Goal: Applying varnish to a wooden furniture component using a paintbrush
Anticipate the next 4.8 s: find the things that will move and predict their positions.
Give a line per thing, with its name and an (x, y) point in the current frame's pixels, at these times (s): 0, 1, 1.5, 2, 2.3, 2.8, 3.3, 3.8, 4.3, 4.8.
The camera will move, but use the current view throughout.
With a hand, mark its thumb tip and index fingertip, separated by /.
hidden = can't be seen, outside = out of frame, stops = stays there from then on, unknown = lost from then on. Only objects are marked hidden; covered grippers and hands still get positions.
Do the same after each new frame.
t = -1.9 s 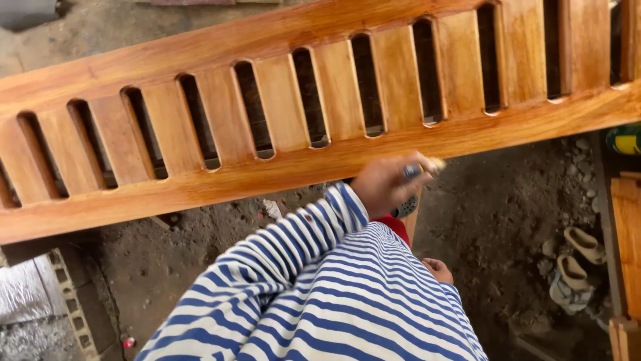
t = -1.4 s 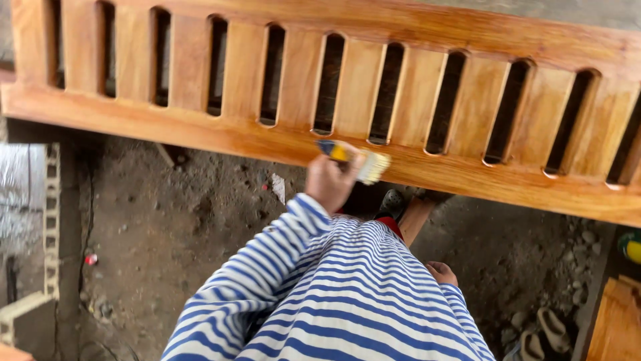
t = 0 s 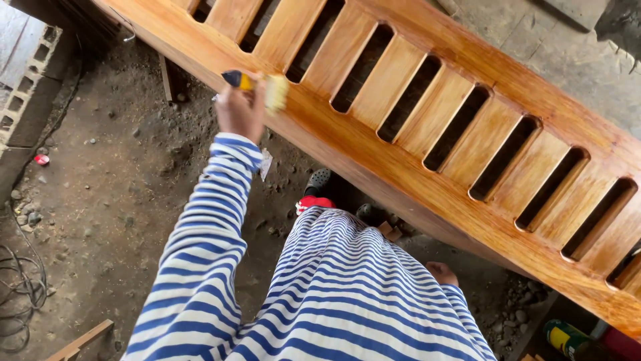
paintbrush with yellow and blue handle: (256, 87) (475, 67) (402, 182) (476, 80) (436, 152) (483, 105) (465, 104) (489, 102) (482, 77) (454, 121)
left hand: (264, 81)/(258, 85) (457, 74)/(488, 64) (389, 191)/(412, 194) (480, 79)/(474, 82) (416, 157)/(438, 160) (509, 96)/(494, 100) (469, 120)/(467, 113) (497, 115)/(492, 111) (485, 80)/(485, 79) (467, 136)/(446, 128)
right hand: (422, 265)/(427, 263) (383, 279)/(385, 281) (368, 280)/(371, 282) (389, 281)/(392, 282) (386, 293)/(384, 294) (417, 277)/(415, 276) (411, 280)/(412, 281) (407, 278)/(409, 278) (420, 273)/(418, 273) (400, 276)/(402, 276)

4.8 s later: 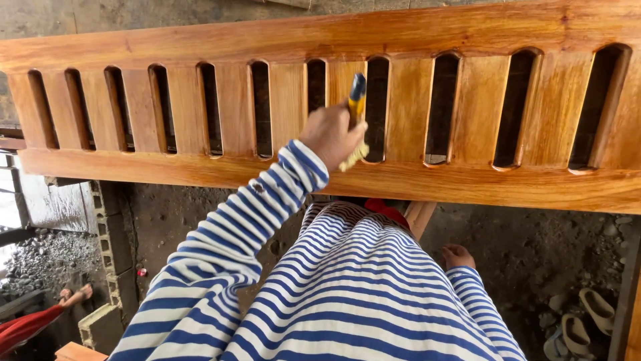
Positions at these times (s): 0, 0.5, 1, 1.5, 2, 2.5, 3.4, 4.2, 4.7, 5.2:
paintbrush with yellow and blue handle: (355, 122) (358, 121) (351, 51) (325, 130) (322, 126) (312, 87) (347, 72) (350, 76) (341, 164) (323, 42)
left hand: (374, 130)/(353, 131) (371, 120)/(361, 130) (361, 48)/(355, 60) (339, 140)/(337, 134) (334, 136)/(331, 126) (323, 89)/(324, 87) (360, 82)/(355, 67) (354, 84)/(357, 81) (336, 168)/(345, 171) (334, 38)/(331, 35)
right hand: (439, 248)/(443, 245) (446, 246)/(445, 245) (453, 242)/(452, 242) (439, 237)/(444, 235) (427, 236)/(434, 235) (416, 240)/(416, 238) (397, 255)/(404, 254) (394, 261)/(398, 262) (385, 271)/(392, 267) (396, 247)/(397, 247)

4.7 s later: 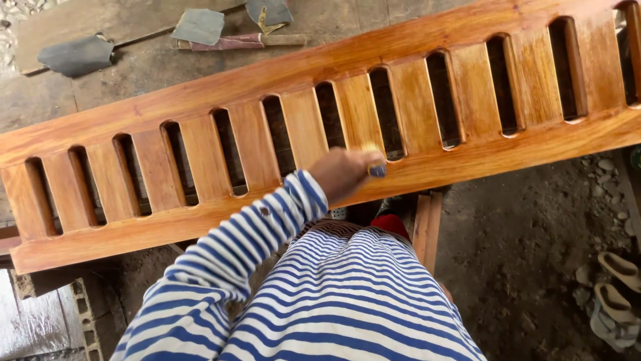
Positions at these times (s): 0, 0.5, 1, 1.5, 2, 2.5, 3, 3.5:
paintbrush with yellow and blue handle: (375, 160) (333, 58) (220, 40) (444, 3) (276, 48) (495, 60) (492, 79) outside
left hand: (371, 166)/(380, 167) (343, 51)/(338, 51) (231, 40)/(211, 21) outside/(462, 26) (280, 46)/(274, 45) (513, 58)/(499, 58) (507, 103)/(504, 69) (349, 166)/(348, 158)
right hand: (424, 278)/(428, 274) (429, 248)/(430, 249) (444, 265)/(444, 265) (469, 246)/(470, 246) (497, 229)/(493, 230) (491, 106)/(523, 41) (471, 102)/(487, 68) outside

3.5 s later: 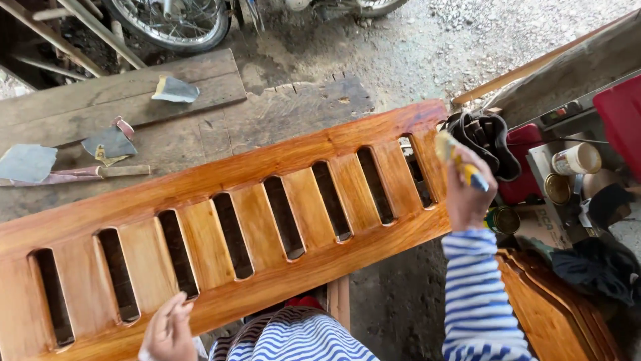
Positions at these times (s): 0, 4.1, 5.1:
paintbrush with yellow and blue handle: (461, 163) (432, 108) (344, 138)
left hand: (179, 305)/(180, 294) outside outside
right hand: (452, 157)/(459, 149) (425, 98)/(431, 109) (335, 134)/(341, 137)

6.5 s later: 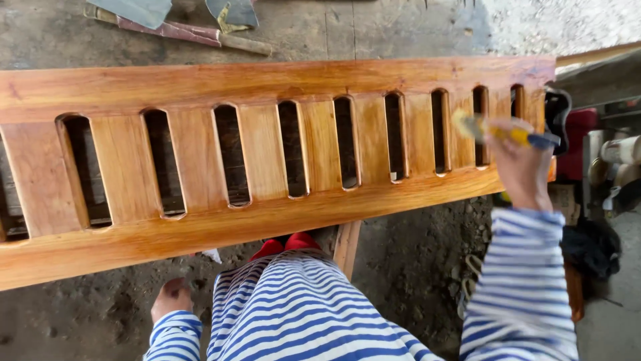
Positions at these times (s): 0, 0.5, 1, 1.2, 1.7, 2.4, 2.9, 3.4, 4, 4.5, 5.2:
paintbrush with yellow and blue handle: (503, 132) (480, 179) (452, 188) (419, 189) (385, 226) (331, 230) (234, 232) (290, 203) (239, 207) (162, 223) (224, 244)
left hand: (180, 289)/(184, 282) (210, 305)/(212, 299) (206, 300)/(208, 291) (212, 297)/(209, 293) (169, 279)/(172, 274) (109, 301)/(112, 297) (101, 313)/(105, 311) (96, 315)/(98, 311) (109, 313)/(112, 308) (115, 314)/(120, 308) (112, 330)/(117, 322)
right hand: (490, 132)/(492, 123) (470, 184)/(466, 175) (443, 186)/(448, 181) (409, 193)/(415, 187) (371, 227)/(379, 223) (317, 229)/(322, 223) (223, 237)/(228, 233) (281, 201)/(284, 200) (230, 210)/(235, 202) (148, 229)/(158, 218) (213, 241)/(223, 237)

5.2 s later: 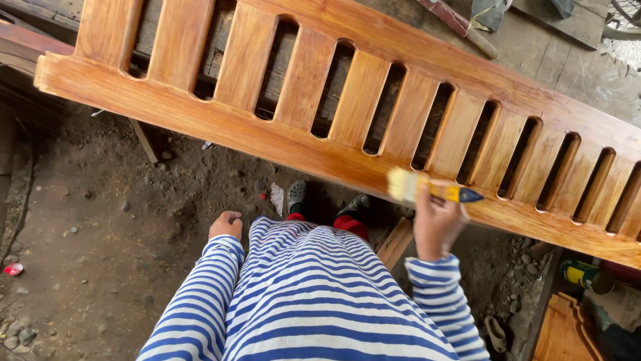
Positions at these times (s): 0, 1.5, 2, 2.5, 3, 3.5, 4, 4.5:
paintbrush with yellow and blue handle: (433, 190) (417, 189) (466, 83) (430, 156) (429, 106) (456, 190) (465, 181) (486, 129)
left hand: (240, 222)/(241, 218) (252, 266)/(252, 262) (268, 240)/(270, 235) (262, 235)/(263, 232) (230, 222)/(232, 220) (236, 210)/(238, 208) (240, 236)/(243, 235) (263, 244)/(263, 246)
right hand: (425, 183)/(434, 184) (409, 200)/(409, 191) (454, 87)/(465, 82) (424, 158)/(428, 151) (424, 113)/(428, 107) (450, 196)/(451, 185) (462, 185)/(462, 176) (482, 133)/(486, 118)

